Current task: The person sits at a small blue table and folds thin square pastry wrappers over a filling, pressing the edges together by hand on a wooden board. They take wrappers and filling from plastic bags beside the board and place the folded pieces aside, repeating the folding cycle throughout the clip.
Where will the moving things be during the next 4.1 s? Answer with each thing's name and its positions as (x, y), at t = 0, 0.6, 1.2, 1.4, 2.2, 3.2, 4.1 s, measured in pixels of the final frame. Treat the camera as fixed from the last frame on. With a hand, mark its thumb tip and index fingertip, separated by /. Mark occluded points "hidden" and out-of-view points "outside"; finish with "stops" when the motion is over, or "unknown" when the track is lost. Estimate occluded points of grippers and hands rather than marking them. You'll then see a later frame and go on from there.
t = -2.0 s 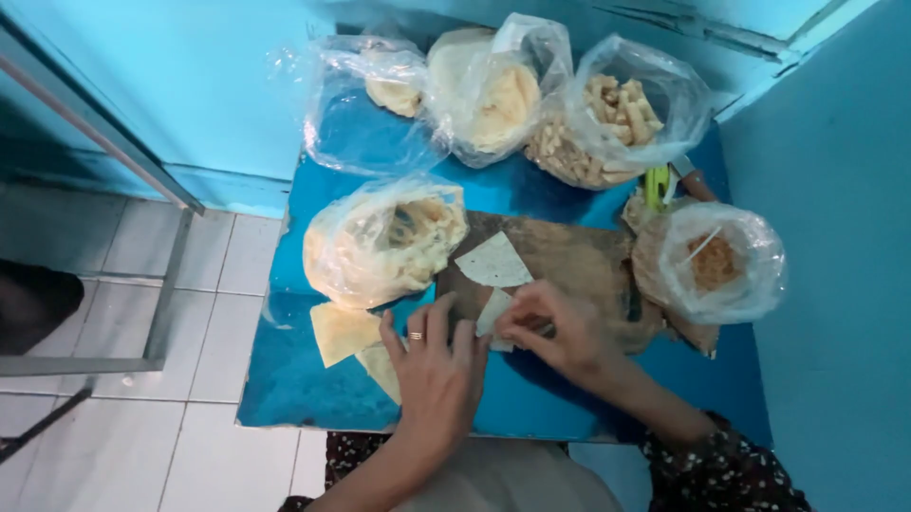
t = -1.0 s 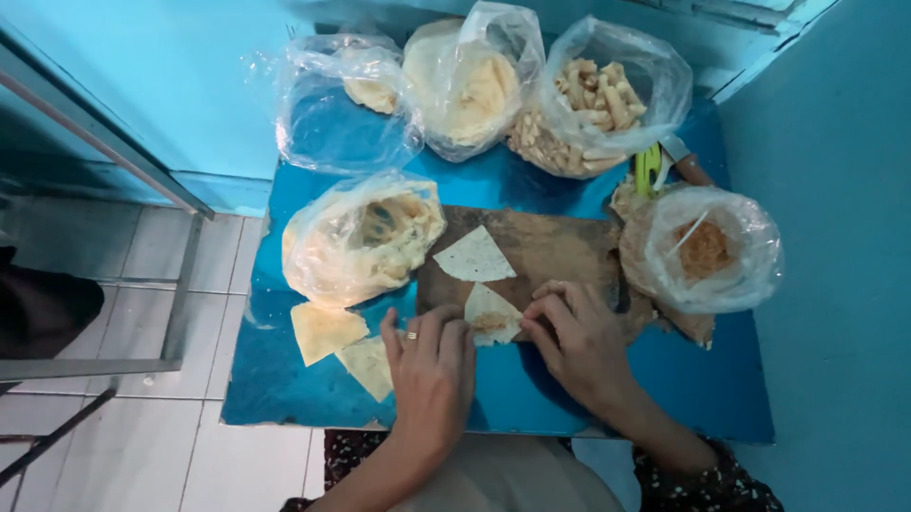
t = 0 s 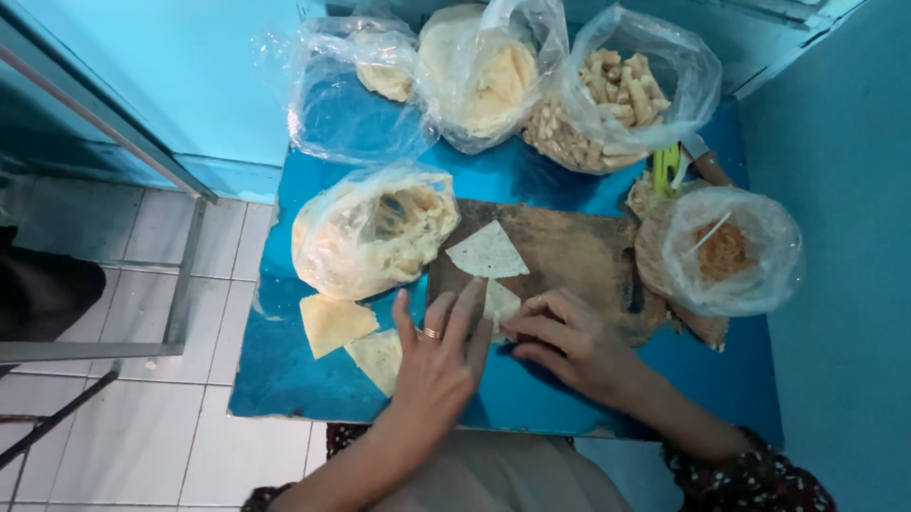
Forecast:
left hand: (476, 343)/(479, 316) (494, 313)/(490, 281) (498, 329)/(485, 303) (501, 334)/(486, 311) (502, 340)/(504, 314) (499, 331)/(498, 319) (501, 328)/(506, 317)
right hand: (518, 354)/(511, 324) (517, 314)/(523, 298) (530, 324)/(538, 304) (540, 329)/(554, 292) (535, 346)/(533, 312) (533, 327)/(534, 317) (562, 324)/(561, 308)

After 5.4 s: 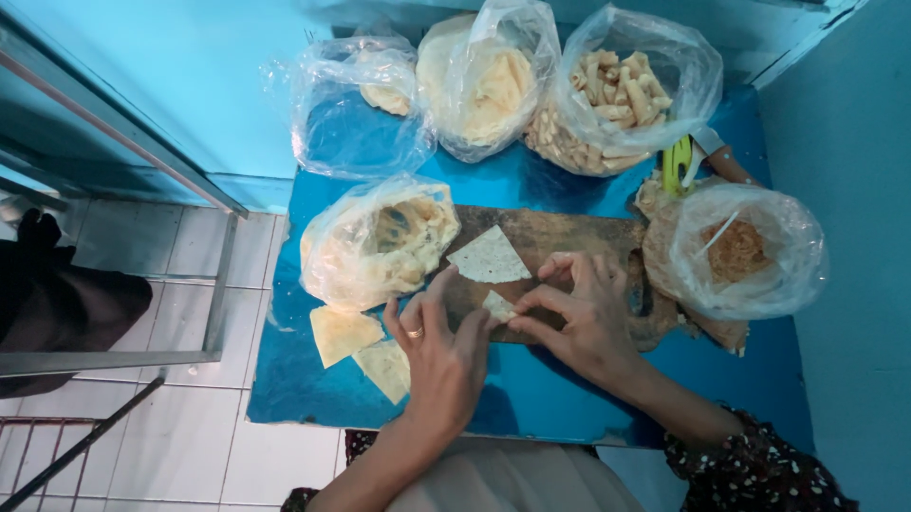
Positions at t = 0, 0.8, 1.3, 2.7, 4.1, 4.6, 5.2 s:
thin triangular pastry wrapper: (498, 307) (493, 311) (489, 310) (484, 327) hidden hidden hidden
thin speckled triangular pastry wrapper: (490, 257) (490, 257) (490, 257) (490, 257) (516, 317) (508, 320) (473, 317)
left hand: (486, 328)/(480, 314) (475, 332)/(477, 310) (468, 311)/(465, 289) (461, 345)/(467, 313) (474, 340)/(476, 314) (475, 331)/(456, 320) (453, 334)/(432, 322)
right hand: (513, 326)/(523, 309) (511, 323)/(515, 310) (501, 304)/(512, 290) (496, 341)/(488, 315) (744, 274)/(773, 242) (731, 277)/(766, 244) (477, 333)/(477, 318)

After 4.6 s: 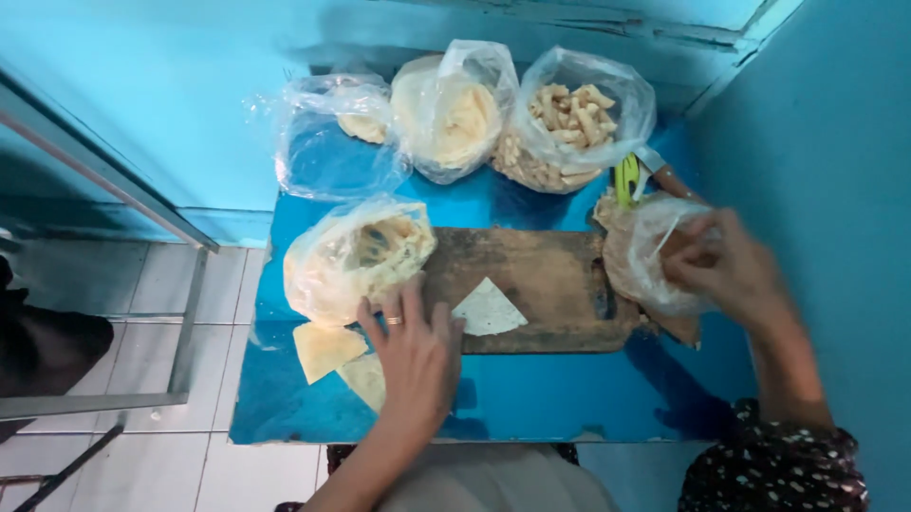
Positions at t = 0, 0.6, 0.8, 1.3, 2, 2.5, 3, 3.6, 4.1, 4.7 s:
thin speckled triangular pastry wrapper: (488, 310) (458, 309) (457, 312) (473, 312) (473, 312) (458, 313) (471, 317) (476, 310) stops
left hand: (460, 322)/(442, 313) (441, 325)/(421, 315) (434, 326)/(418, 318) (433, 331)/(428, 321) (438, 322)/(422, 316) (425, 327)/(417, 322) (448, 332)/(446, 330) (448, 330)/(458, 313) (452, 343)/(464, 313) (451, 348)/(462, 322)
right hand: (673, 265)/(698, 236) (461, 324)/(461, 308) (483, 331)/(470, 312) (678, 249)/(702, 232) (640, 256)/(672, 228) (482, 327)/(474, 318) (494, 317)/(494, 302) (503, 320)/(512, 312) (506, 324)/(516, 316) (501, 321)/(495, 313)

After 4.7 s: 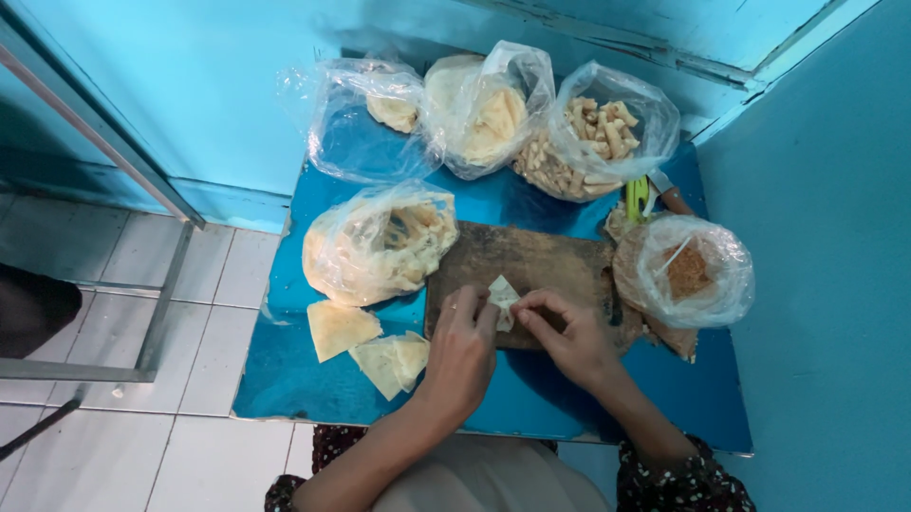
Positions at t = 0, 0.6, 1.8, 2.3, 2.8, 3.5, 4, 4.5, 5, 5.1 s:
thin speckled triangular pastry wrapper: (503, 303) (506, 292) (502, 273) (501, 273) (508, 275) (498, 267) (492, 266) (509, 277) hidden hidden
left hand: (480, 336)/(493, 312) (490, 315)/(491, 294) (491, 282)/(490, 271) (489, 279)/(500, 260) (490, 281)/(492, 268) (473, 250)/(493, 206) (467, 245)/(476, 210) (496, 278)/(497, 264) (485, 262)/(482, 214) (467, 253)/(462, 206)
right hand: (525, 316)/(518, 308) (517, 325)/(521, 309) (510, 292)/(511, 281) (507, 292)/(510, 282) (510, 293)/(515, 275) (505, 262)/(511, 251) (502, 273)/(494, 248) (528, 266)/(510, 240) (653, 153)/(678, 104) (590, 222)/(604, 158)

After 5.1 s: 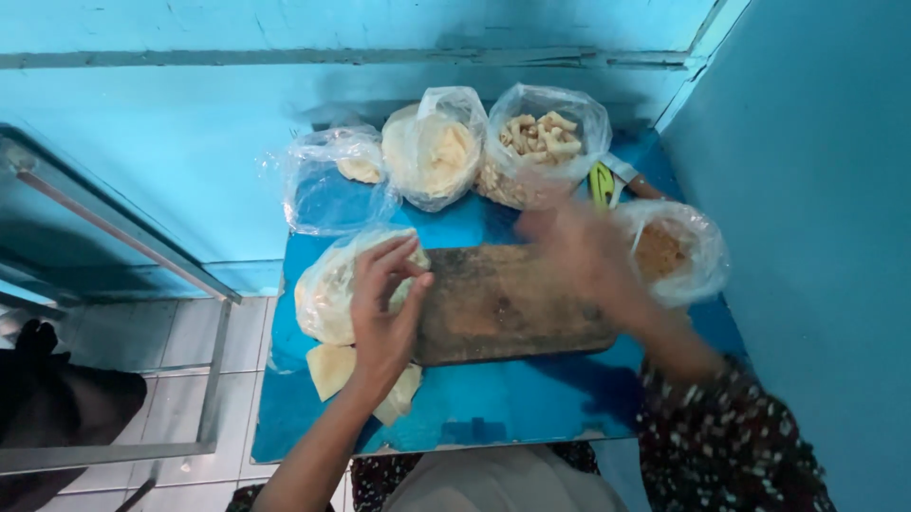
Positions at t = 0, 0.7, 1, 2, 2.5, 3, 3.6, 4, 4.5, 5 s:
stack of yellowish pastry wrappers: (330, 368) (344, 360) (348, 358) (335, 376) (364, 361) (391, 358) stops
stack of pale pastry wrappers: (397, 395) (397, 395) (397, 395) (578, 266) (547, 287) (498, 303) stops
left hand: (431, 278)/(416, 241) (315, 363)/(301, 363) (339, 366)/(314, 350) (329, 379)/(314, 349) (350, 356)/(357, 329) (629, 322)/(625, 245) (665, 180)/(673, 171) (747, 221)/(743, 139) (758, 267)/(780, 186) (643, 135)/(652, 121)
right hand: (522, 232)/(523, 177) (688, 239)/(673, 209) (569, 273)/(550, 246) (574, 268)/(575, 260) (551, 290)/(550, 282) (678, 210)/(595, 201) (662, 272)/(655, 220) outside/(859, 175) outside/(768, 174) (805, 264)/(711, 256)

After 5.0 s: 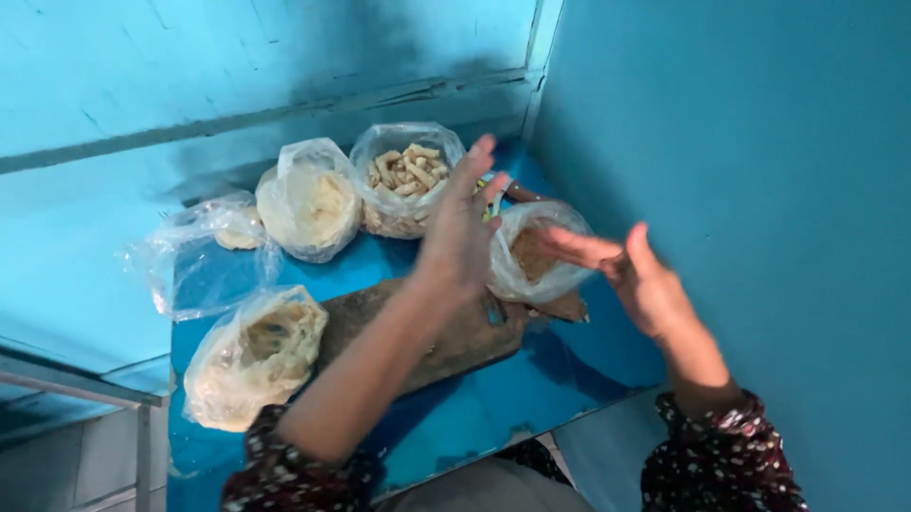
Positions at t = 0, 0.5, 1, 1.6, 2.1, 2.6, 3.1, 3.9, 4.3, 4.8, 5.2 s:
stack of pale pastry wrappers: (399, 339) (399, 339) (399, 339) (399, 339) (399, 339) (399, 339) (395, 317) (321, 374) (297, 392) stops
left hand: (472, 162)/(486, 146) (424, 217)/(455, 213) (548, 236)/(533, 198) (597, 229)/(540, 140) (546, 179)/(543, 158) (380, 297)/(397, 207) (361, 359)/(330, 310) (312, 393)/(309, 379) (307, 403)/(284, 387) (384, 340)/(359, 316) (380, 352)/(372, 331)
right hand: (628, 239)/(566, 248) (557, 229)/(546, 239) (620, 189)/(541, 212) (681, 194)/(606, 153) (586, 234)/(573, 220) (480, 341)/(455, 323) (413, 317)/(397, 303) (411, 319)/(390, 305) (412, 324)/(371, 290) (413, 326)/(389, 277) (412, 324)/(385, 277)

